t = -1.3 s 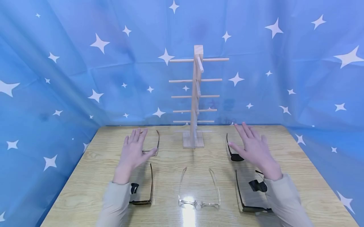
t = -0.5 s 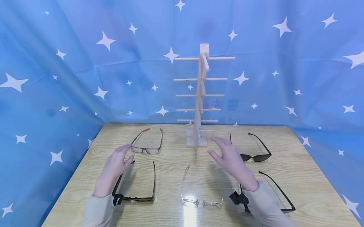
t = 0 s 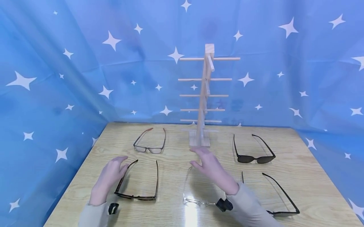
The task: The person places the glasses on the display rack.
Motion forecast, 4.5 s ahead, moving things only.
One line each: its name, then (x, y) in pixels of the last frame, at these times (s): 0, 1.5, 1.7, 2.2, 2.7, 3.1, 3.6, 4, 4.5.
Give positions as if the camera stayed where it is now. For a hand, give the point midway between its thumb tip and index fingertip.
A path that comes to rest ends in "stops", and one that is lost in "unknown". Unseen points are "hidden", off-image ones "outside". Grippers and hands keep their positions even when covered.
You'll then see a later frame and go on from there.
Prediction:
tortoiseshell sunglasses with brown lenses: (135, 197) (135, 197) (136, 197) (141, 190) (158, 182) (170, 177) (183, 172) (192, 168) (200, 155)
left hand: (131, 162) (127, 178) (127, 178) (129, 172) (142, 169) (153, 165) (167, 158) (176, 154) (184, 143)
right hand: (194, 156) (161, 188) (161, 187) (166, 177) (181, 167) (193, 162) (206, 160) (216, 157) (222, 146)

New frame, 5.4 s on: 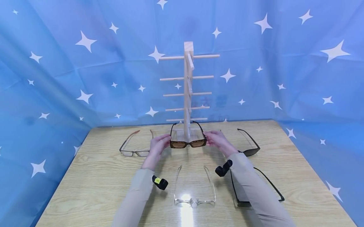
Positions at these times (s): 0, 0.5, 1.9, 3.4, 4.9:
left hand: (175, 136) (175, 136) (159, 140) (123, 145) (125, 147)
right hand: (208, 135) (208, 135) (211, 135) (162, 150) (155, 147)

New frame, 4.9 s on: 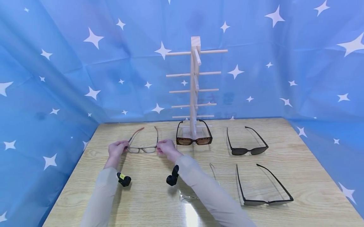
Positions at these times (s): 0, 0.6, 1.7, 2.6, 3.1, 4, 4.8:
gray eyeglasses with reddish temples: (141, 148) (138, 150) (144, 157) (170, 155) (183, 154) (194, 139) (194, 131)
left hand: (131, 143) (130, 144) (131, 149) (156, 146) (170, 143) (179, 131) (182, 125)
right hand: (161, 144) (158, 144) (166, 147) (193, 148) (207, 147) (216, 132) (216, 125)

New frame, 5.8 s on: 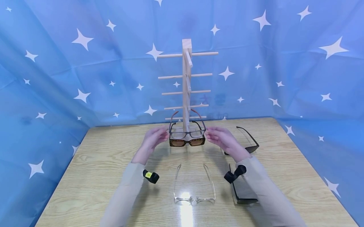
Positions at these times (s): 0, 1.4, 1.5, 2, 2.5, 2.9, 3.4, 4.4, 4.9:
clear-framed eyeglasses: (194, 199) (194, 199) (194, 199) (194, 199) (194, 199) (193, 200) (194, 194) (195, 173) (193, 154)
left hand: (171, 130) (173, 170) (174, 173) (179, 184) (180, 185) (179, 185) (179, 180) (176, 160) (174, 143)
right hand: (212, 131) (216, 173) (216, 174) (216, 179) (215, 185) (214, 186) (217, 178) (218, 154) (215, 135)

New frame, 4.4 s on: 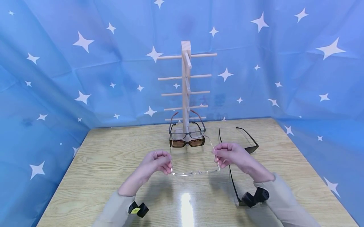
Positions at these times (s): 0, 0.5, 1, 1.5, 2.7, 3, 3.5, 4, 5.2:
clear-framed eyeglasses: (195, 173) (193, 154) (191, 137) (187, 124) stops
left hand: (176, 161) (174, 143) (172, 128) (172, 117) (173, 117) (173, 117) (171, 122) (173, 129) (196, 150)
right hand: (217, 154) (215, 136) (211, 120) (208, 111) (208, 112) (208, 112) (213, 116) (220, 124) (244, 143)

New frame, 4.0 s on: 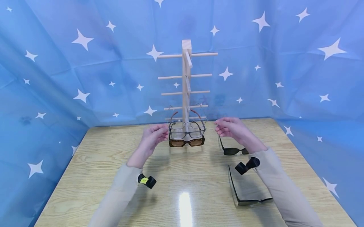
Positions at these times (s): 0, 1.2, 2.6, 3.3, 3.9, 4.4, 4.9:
black sunglasses: (259, 201) (259, 201) (259, 201) (259, 201) (262, 202) (261, 200) (258, 193)
left hand: (173, 128) (195, 149) (227, 181) (237, 187) (242, 194) (241, 190) (237, 181)
right hand: (220, 123) (244, 143) (271, 168) (279, 179) unknown

